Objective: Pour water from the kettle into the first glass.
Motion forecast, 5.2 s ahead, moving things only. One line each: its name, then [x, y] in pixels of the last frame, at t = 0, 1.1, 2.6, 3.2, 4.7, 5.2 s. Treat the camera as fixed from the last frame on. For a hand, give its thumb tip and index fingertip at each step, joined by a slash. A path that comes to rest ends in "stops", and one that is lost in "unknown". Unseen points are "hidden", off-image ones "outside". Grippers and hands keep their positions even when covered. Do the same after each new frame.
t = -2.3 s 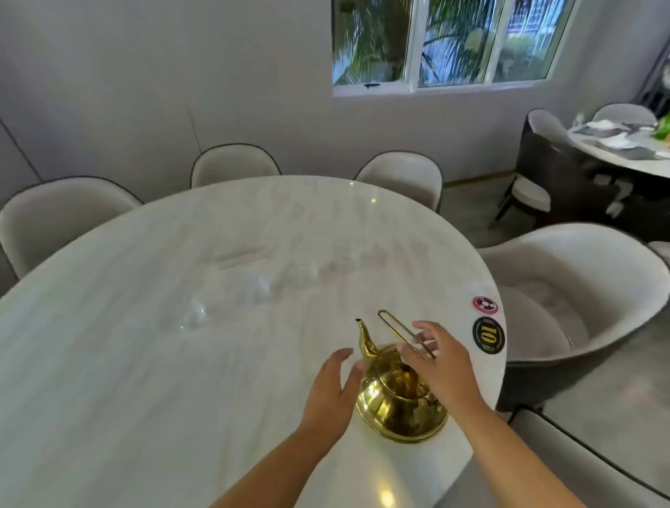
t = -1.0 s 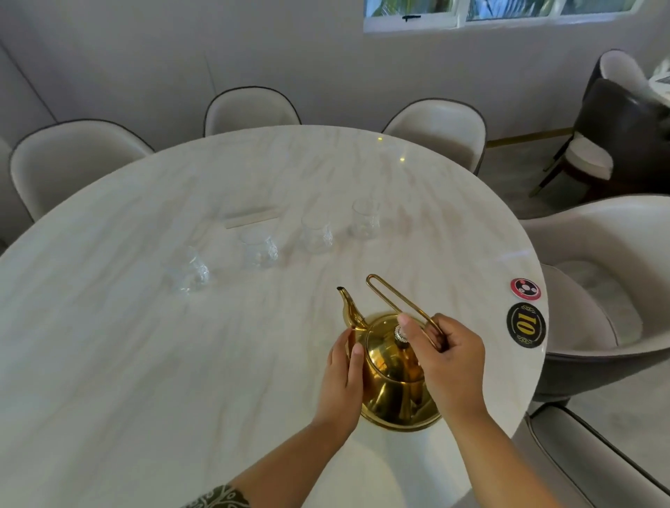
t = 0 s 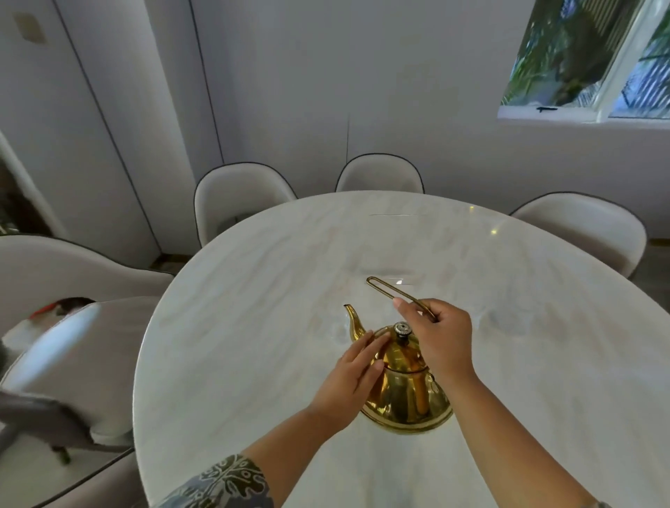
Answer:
golden kettle: [404, 379] [395, 332] [397, 323] [398, 319] [402, 319] [394, 336]
left hand: [383, 358]/[390, 330] [382, 320]/[382, 306] [382, 311]/[381, 298] [382, 307]/[382, 294] [385, 308]/[385, 295] [383, 323]/[382, 307]
right hand: [398, 297]/[407, 321] [362, 269]/[369, 272] [354, 264]/[367, 272] [353, 261]/[368, 268] [356, 260]/[373, 268] [372, 272]/[377, 277]

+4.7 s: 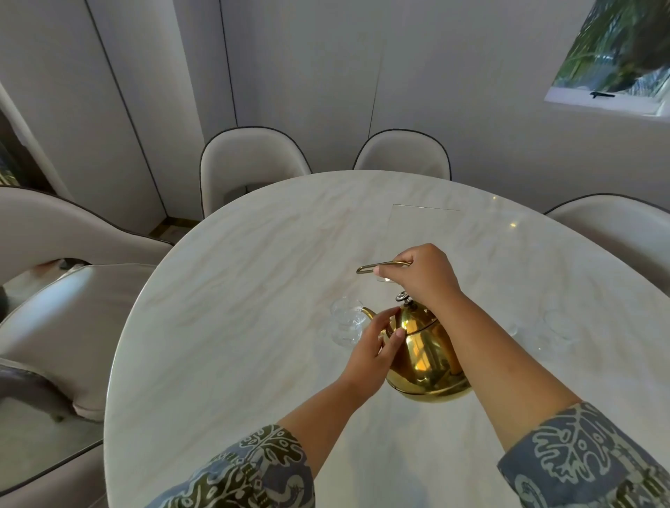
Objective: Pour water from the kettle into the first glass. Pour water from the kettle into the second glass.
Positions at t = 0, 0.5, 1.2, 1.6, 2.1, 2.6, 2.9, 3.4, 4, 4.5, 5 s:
golden kettle: [425, 350] [412, 367] [459, 446] [534, 493] [533, 440] [515, 384] [513, 372] [515, 363] [519, 359] [522, 355] [526, 352]
left hand: [404, 328]/[404, 310] [398, 345]/[398, 322] [441, 415]/[446, 375] [508, 454]/[505, 408] [513, 405]/[514, 373] [495, 358]/[496, 337] [498, 344]/[498, 328] [496, 335]/[495, 319] [496, 331]/[493, 317] [497, 329]/[494, 312] [499, 326]/[495, 310]
right hand: [374, 265]/[393, 276] [392, 282]/[397, 288] [474, 349]/[471, 344] [549, 387]/[544, 385] [543, 344]/[536, 345] [503, 291]/[501, 298] [488, 279]/[493, 293] [476, 273]/[486, 282] [471, 272]/[484, 280] [468, 269]/[484, 285] [465, 268]/[488, 284]

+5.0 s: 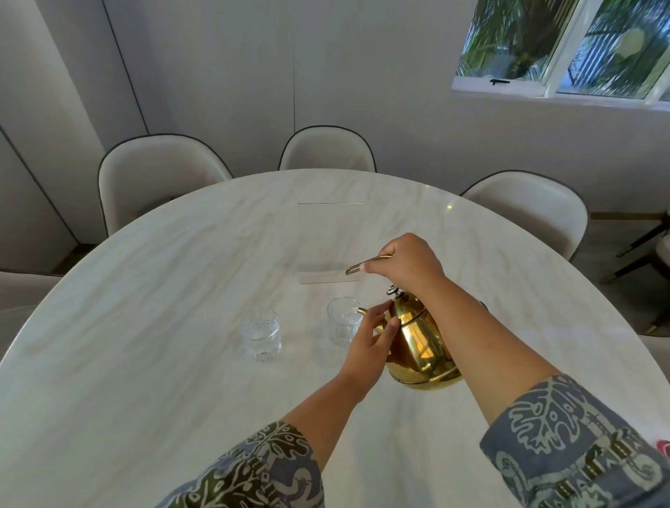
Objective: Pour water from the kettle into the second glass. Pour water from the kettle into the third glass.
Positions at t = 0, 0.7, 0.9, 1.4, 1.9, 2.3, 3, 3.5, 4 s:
golden kettle: [424, 337] [427, 337] [427, 337] [429, 332] [426, 345] [422, 369] [489, 392] [500, 369] [497, 350]
left hand: [397, 316]/[395, 300] [399, 318]/[397, 301] [399, 317]/[397, 301] [400, 315]/[397, 298] [405, 321]/[403, 304] [408, 346]/[405, 324] [471, 365]/[469, 338] [485, 342]/[480, 325] [482, 324]/[477, 310]
right hand: [361, 262]/[384, 275] [362, 264]/[388, 273] [361, 263]/[383, 273] [361, 261]/[383, 270] [373, 262]/[388, 271] [405, 287]/[406, 292] [482, 302]/[481, 304] [479, 278]/[480, 286] [455, 266]/[462, 276]

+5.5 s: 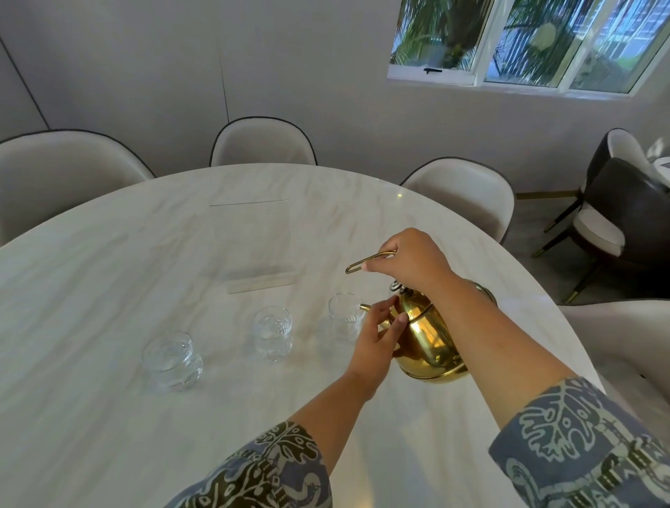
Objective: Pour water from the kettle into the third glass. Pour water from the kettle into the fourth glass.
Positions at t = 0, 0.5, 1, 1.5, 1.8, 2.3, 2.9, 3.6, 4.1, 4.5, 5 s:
golden kettle: [431, 331] [434, 327] [436, 324] [436, 323] [436, 323] [431, 338] [435, 378] [529, 455] [511, 392] [493, 356] [490, 331]
left hand: [405, 312]/[399, 297] [406, 310]/[400, 293] [408, 308]/[401, 293] [407, 307]/[402, 292] [407, 306]/[402, 292] [412, 316]/[407, 299] [421, 354]/[421, 329] [508, 418]/[503, 379] [497, 364]/[493, 336] [481, 332]/[476, 314] [476, 310]/[467, 295]
right hand: [362, 260]/[378, 265] [359, 259]/[378, 264] [358, 258]/[380, 264] [356, 258]/[379, 265] [356, 256]/[376, 261] [371, 261]/[382, 266] [433, 297]/[433, 297] [537, 351]/[532, 348] [507, 298]/[504, 302] [467, 268]/[470, 274] [440, 254]/[447, 260]

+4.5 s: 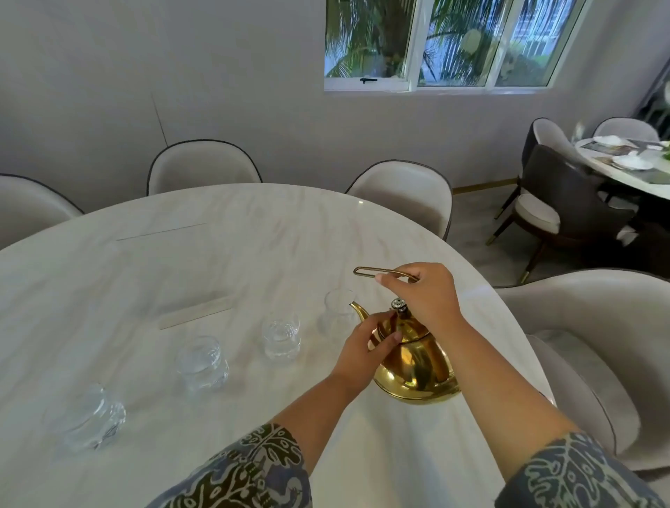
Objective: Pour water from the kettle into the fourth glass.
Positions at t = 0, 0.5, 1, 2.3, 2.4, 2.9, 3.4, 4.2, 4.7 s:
golden kettle: [414, 353] [410, 328] [411, 312] [417, 309] [417, 309] [416, 304] [416, 299] stops
left hand: [400, 331]/[397, 313] [395, 309]/[389, 295] [391, 298]/[383, 287] [396, 296]/[388, 283] [396, 296]/[388, 282] [395, 294]/[387, 280] stops
right hand: [377, 270]/[385, 274] [354, 259]/[365, 263] [345, 256]/[358, 260] [344, 259]/[358, 262] [344, 259]/[358, 261] [339, 258]/[352, 257] [336, 254]/[350, 253] stops

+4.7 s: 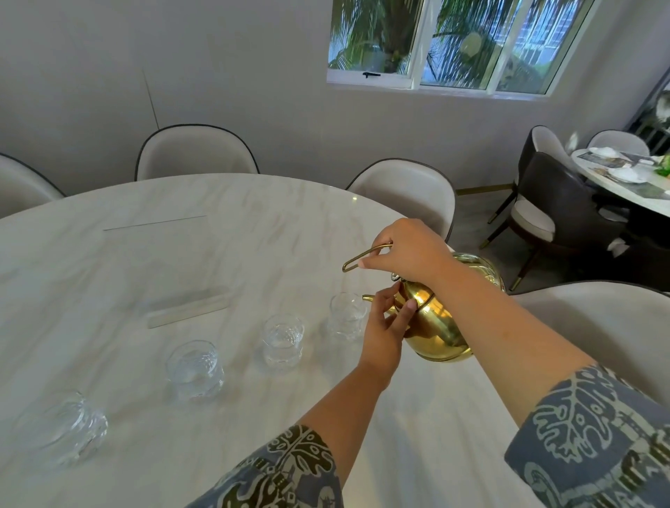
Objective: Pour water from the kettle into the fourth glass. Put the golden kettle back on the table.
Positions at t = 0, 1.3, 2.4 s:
golden kettle: [442, 310] [464, 457] outside
left hand: [416, 301]/[407, 284] [445, 421]/[434, 376] outside
right hand: [357, 258]/[369, 256] [478, 361]/[478, 359] outside

